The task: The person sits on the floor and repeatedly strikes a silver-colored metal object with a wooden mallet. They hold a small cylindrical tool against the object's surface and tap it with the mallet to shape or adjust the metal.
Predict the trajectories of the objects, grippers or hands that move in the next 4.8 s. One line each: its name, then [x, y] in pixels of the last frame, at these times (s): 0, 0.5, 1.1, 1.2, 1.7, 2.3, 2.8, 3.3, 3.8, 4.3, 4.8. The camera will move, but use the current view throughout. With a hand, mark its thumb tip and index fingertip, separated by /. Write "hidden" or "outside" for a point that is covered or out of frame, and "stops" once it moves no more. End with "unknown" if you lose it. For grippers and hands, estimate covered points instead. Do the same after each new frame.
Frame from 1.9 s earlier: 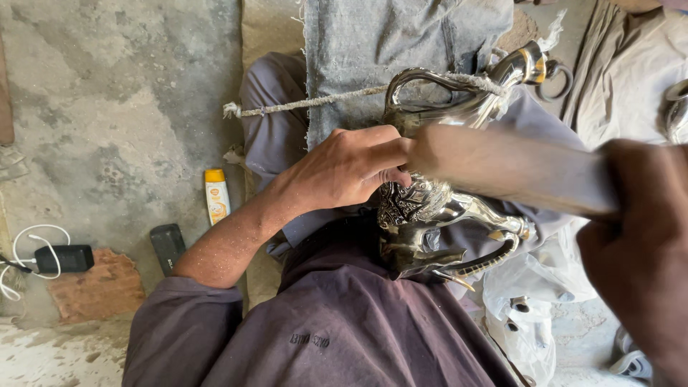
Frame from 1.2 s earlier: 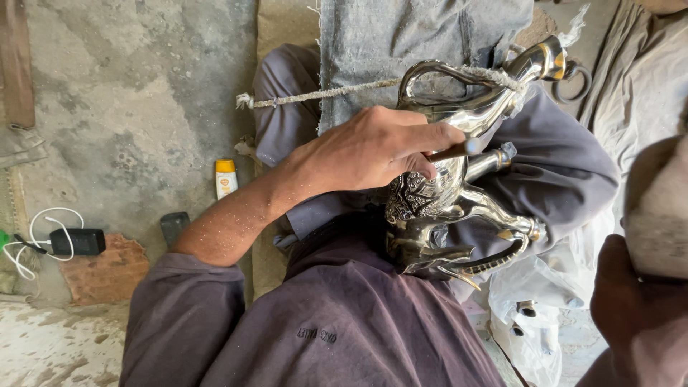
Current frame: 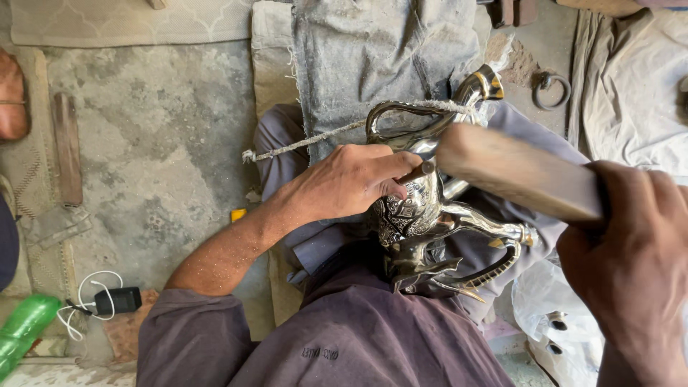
wooden mallet: [548, 185] [548, 192] [548, 194] [596, 185] [635, 182] [565, 194] [586, 209] [605, 211] [612, 206] [611, 115] [520, 154]
small cylindrical chisel: [415, 173] [402, 173] [396, 180] [402, 177] [406, 173] [398, 181] [315, 185] [326, 189] [342, 163] [374, 153] [400, 168]
left hand: [404, 190]/[423, 151] [405, 198]/[412, 166] [401, 199]/[412, 168] [401, 198]/[410, 168] [399, 190]/[408, 148] [399, 197]/[407, 165] [339, 193]/[324, 182] [349, 196]/[336, 185] [364, 174]/[350, 160] [391, 175]/[377, 155] [402, 182]/[411, 159]
right hand: [581, 211]/[593, 175] [584, 196]/[584, 173] [581, 198]/[583, 171] [558, 197]/[598, 182] [558, 204]/[584, 184] [565, 212]/[598, 182] [539, 221]/[559, 219] [549, 221]/[559, 219] [551, 216]/[560, 213] [554, 184]/[606, 142] [577, 196]/[567, 136]

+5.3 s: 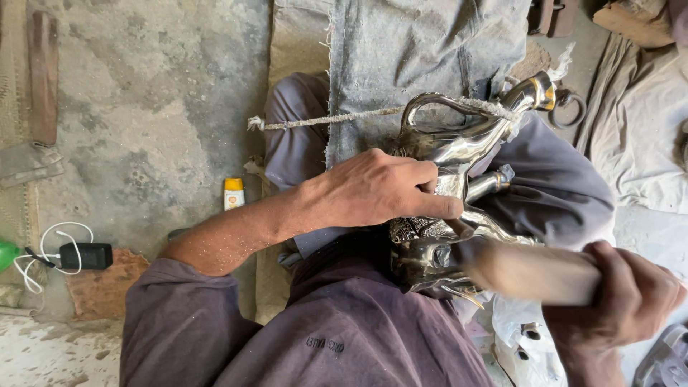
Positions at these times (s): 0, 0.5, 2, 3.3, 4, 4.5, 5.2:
wooden mallet: [554, 277] [624, 249] [572, 223] [643, 233] [593, 219] [569, 182] [542, 177]
small cylindrical chisel: [456, 225] [451, 174] [448, 183] [446, 181] [429, 174] [420, 167] [411, 174]
left hand: [425, 186]/[463, 207] [428, 173]/[471, 160] [430, 192]/[470, 169] [424, 185]/[468, 163] [423, 196]/[440, 162] [419, 190]/[430, 157] [417, 195]/[416, 168]
right hand: [563, 257]/[598, 254] [611, 257]/[650, 248] [607, 241]/[626, 214] [612, 243]/[624, 205] [634, 259]/[651, 214] [599, 206]/[621, 157] [592, 214]/[602, 169]

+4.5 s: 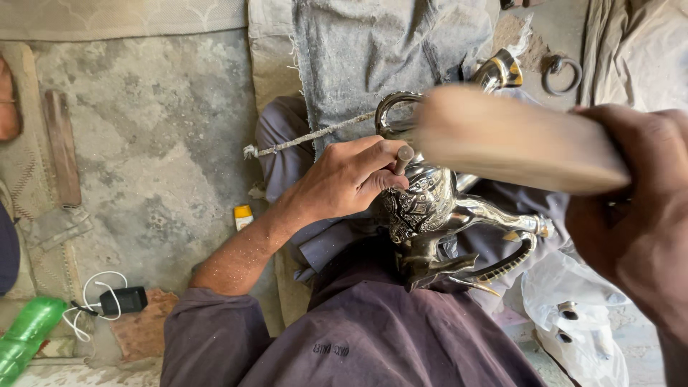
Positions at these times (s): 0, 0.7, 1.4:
wooden mallet: [548, 151] [520, 151] [546, 183]
left hand: [405, 186]/[408, 152] [404, 191]/[398, 165] [388, 193]/[388, 177]
right hand: [585, 169]/[592, 117] [579, 178]/[577, 132] [587, 194]/[609, 130]

